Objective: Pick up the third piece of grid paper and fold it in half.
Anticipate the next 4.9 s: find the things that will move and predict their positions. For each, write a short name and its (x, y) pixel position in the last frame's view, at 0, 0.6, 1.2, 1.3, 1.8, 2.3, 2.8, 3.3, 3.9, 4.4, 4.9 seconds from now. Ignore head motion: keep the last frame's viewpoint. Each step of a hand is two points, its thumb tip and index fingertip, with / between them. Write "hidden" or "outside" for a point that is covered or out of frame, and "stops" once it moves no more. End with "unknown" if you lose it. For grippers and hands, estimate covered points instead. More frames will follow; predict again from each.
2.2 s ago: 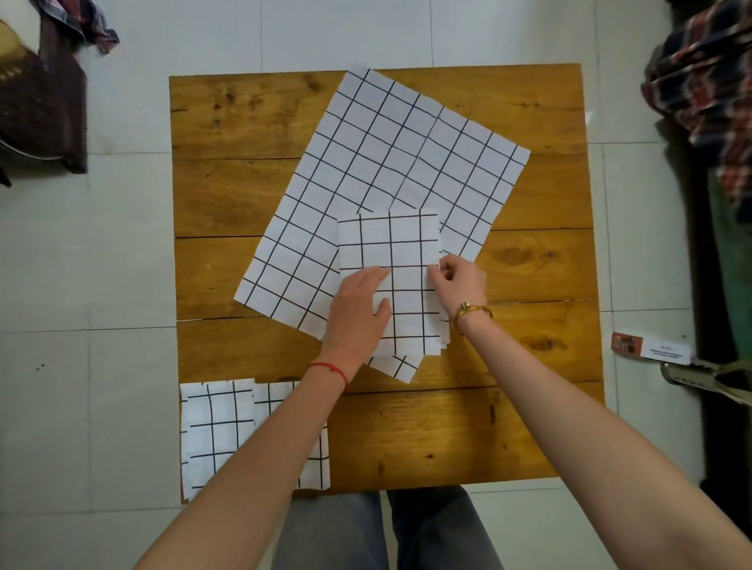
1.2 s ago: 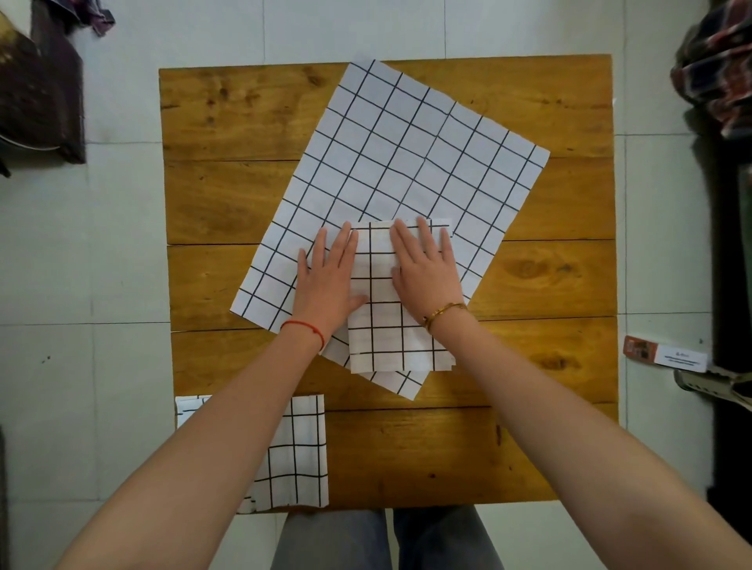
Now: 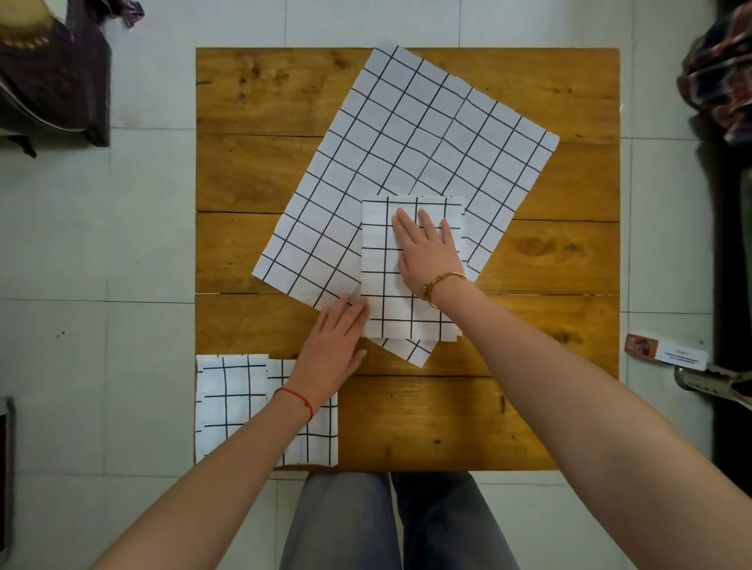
white grid paper: (411, 268) (410, 268) (411, 269) (412, 269) (413, 268) (418, 285) (420, 289) stops
left hand: (363, 348)/(365, 304) (357, 283)/(350, 269) (363, 268)/(354, 264) (365, 267)/(353, 259) (358, 264)/(357, 256) (356, 262)/(366, 255) (366, 275)/(369, 257) (368, 307)/(368, 266) (369, 306)/(369, 264) (369, 363)/(371, 324) (364, 365)/(372, 322)
right hand: (403, 253)/(398, 214) (474, 233)/(473, 227) (454, 264)/(463, 265) (456, 262)/(464, 264) (459, 265)/(459, 266) (477, 266)/(453, 257) (478, 266)/(456, 271) (389, 296)/(386, 264) (455, 285)/(455, 260) (395, 349)/(390, 320) (477, 356)/(472, 331)

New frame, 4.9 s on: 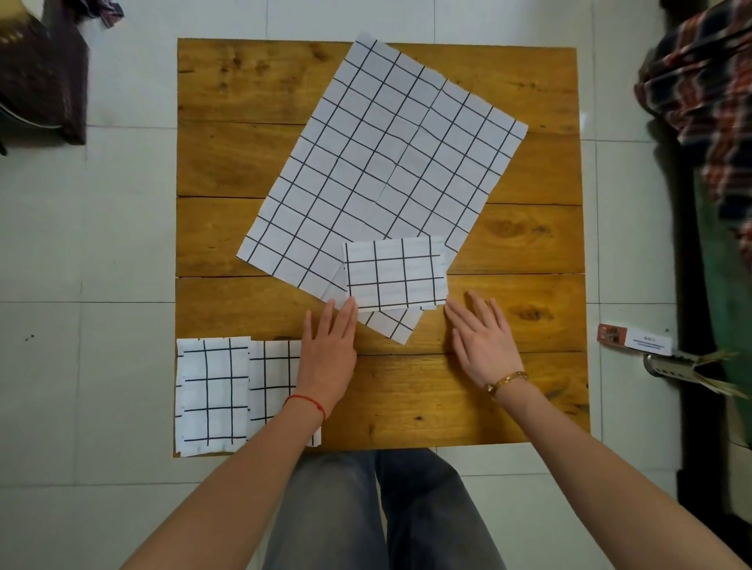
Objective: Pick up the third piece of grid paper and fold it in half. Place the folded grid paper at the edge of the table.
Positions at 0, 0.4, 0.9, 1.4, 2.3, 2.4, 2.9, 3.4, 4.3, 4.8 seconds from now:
white grid paper: (397, 274) (394, 274) (396, 278) (390, 297) (359, 389) (358, 389) (360, 395) stops
white grid paper: (383, 189) (383, 189) (383, 189) (383, 189) (383, 189) (383, 189) (384, 189) (389, 175) (409, 158) (405, 157)
left hand: (346, 345)/(353, 302) (351, 301)/(337, 293) (355, 295)/(344, 293) (357, 302)/(344, 293) (325, 387)/(315, 369) (323, 388)/(314, 371) (317, 362)/(314, 345) (304, 291)/(308, 264) (312, 274)/(312, 248) (306, 251)/(305, 250)
right hand: (454, 330)/(449, 309) (419, 248)/(417, 245) (402, 243)/(398, 238) (415, 292)/(419, 293) (390, 381)/(397, 391) (388, 383)/(396, 389) (414, 343)/(411, 329) (418, 297)/(415, 277) (468, 259)/(464, 258) (427, 283)/(453, 259)

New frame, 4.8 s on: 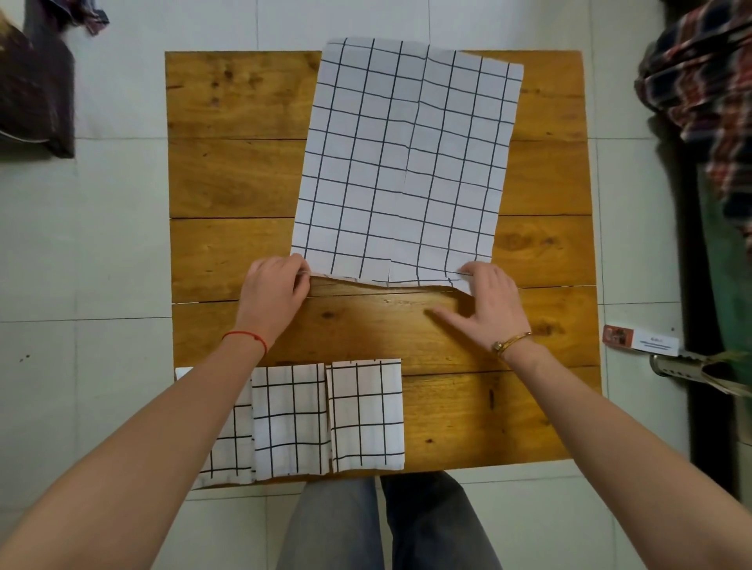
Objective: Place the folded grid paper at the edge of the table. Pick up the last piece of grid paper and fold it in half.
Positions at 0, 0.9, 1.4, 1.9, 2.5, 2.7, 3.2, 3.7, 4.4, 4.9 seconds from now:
white grid paper: (407, 168) (400, 187) (438, 185) (483, 225) (421, 276) (405, 289) (394, 266) (387, 233) (390, 271) (385, 271)
left hand: (308, 273)/(306, 272) (269, 262)/(272, 247) (91, 217)/(111, 158) unknown
right hand: (435, 304)/(461, 276) (547, 249)/(527, 243) outside unknown

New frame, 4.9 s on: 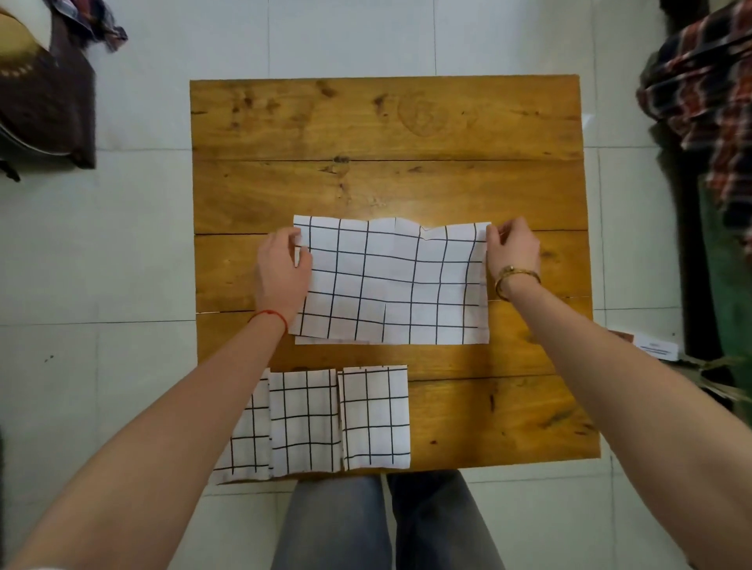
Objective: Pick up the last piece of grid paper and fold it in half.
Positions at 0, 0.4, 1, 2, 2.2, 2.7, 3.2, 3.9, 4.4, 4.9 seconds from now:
white grid paper: (391, 281) (391, 280) (399, 280) (399, 280) (399, 280) (399, 280) (399, 281) (402, 276) (415, 280) (417, 276)
left hand: (304, 245)/(301, 233) (297, 212)/(299, 234) (309, 242)/(297, 230) (335, 276)/(317, 229) (335, 276)/(317, 229) (318, 290)/(297, 287) (327, 294)/(313, 293) (390, 275)/(383, 234) (421, 291)/(424, 265) (383, 307)/(382, 261)
right hand: (492, 225)/(497, 232) (484, 220)/(486, 229) (477, 215)/(493, 207) (429, 247)/(434, 219) (477, 242)/(486, 217) (434, 277)/(428, 256) (414, 300)/(408, 277) (392, 300)/(388, 283) (467, 267)/(452, 280) (462, 268)/(460, 267)

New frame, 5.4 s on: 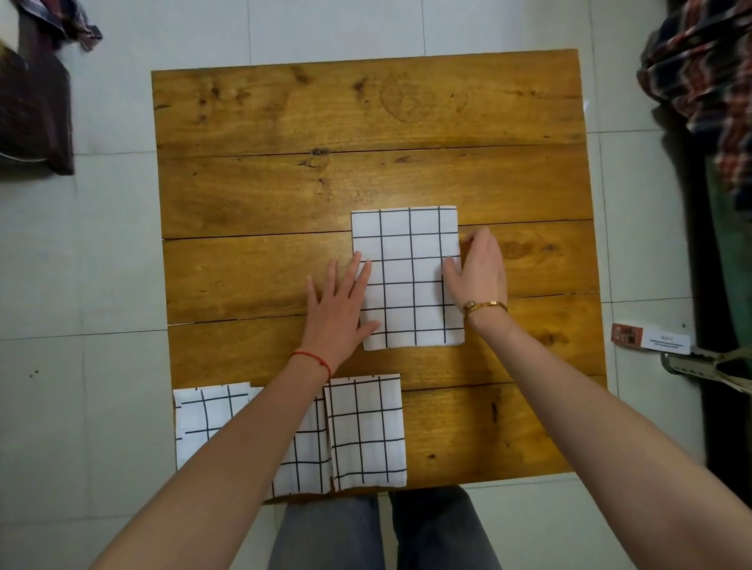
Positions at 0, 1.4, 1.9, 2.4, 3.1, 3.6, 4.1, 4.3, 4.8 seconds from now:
left hand: (380, 319)/(366, 259) (363, 283)/(362, 244) (342, 365)/(356, 325) (339, 365)/(361, 323) (351, 307)/(353, 291) (371, 276)/(363, 269) (357, 274)/(354, 262) (363, 283)/(349, 256) (357, 264)/(349, 262)
right hand: (453, 256)/(464, 244) (395, 256)/(388, 226) (399, 262)/(387, 226) (400, 261)/(387, 225) (441, 252)/(429, 229) (454, 271)/(465, 274) (440, 275)/(450, 273) (440, 269)/(443, 275) (465, 243)/(474, 253)

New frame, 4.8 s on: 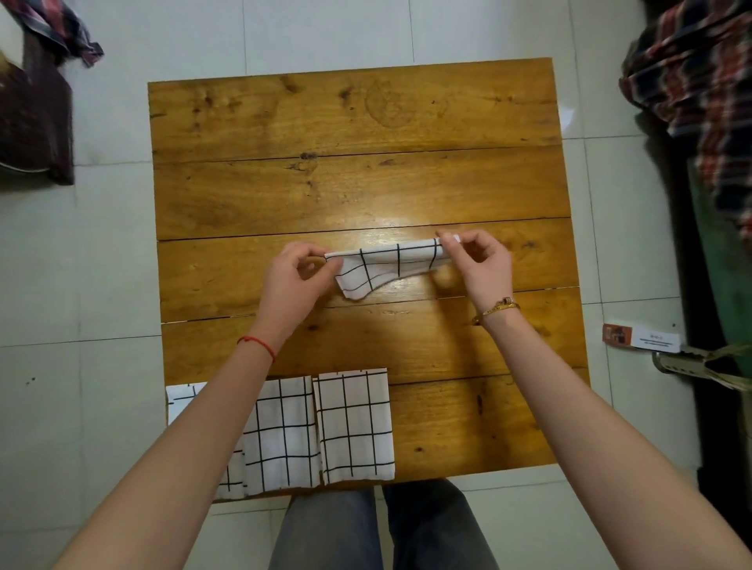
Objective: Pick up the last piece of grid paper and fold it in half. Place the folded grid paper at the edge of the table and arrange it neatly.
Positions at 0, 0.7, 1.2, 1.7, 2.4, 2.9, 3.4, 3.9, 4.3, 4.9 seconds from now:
white grid paper: (390, 263) (387, 283) (390, 284) (385, 284) (388, 284) (383, 286) (384, 291) (410, 320) (421, 403) (425, 430)
left hand: (340, 259)/(333, 258) (358, 292)/(345, 248) (346, 300)/(342, 258) (334, 308)/(340, 262) (331, 357)/(339, 313) (343, 313)/(327, 315) (340, 304)/(334, 307) (385, 320)/(365, 306) (399, 412)/(383, 380) (390, 451)/(380, 414)
right hand: (443, 238)/(452, 247) (408, 258)/(408, 237) (383, 285)/(379, 254) (409, 282)/(407, 252) (437, 343)/(433, 312) (411, 258)/(412, 254) (399, 261)/(396, 254) (435, 315)/(439, 307) (460, 396)/(455, 390) (462, 425)/(459, 409)

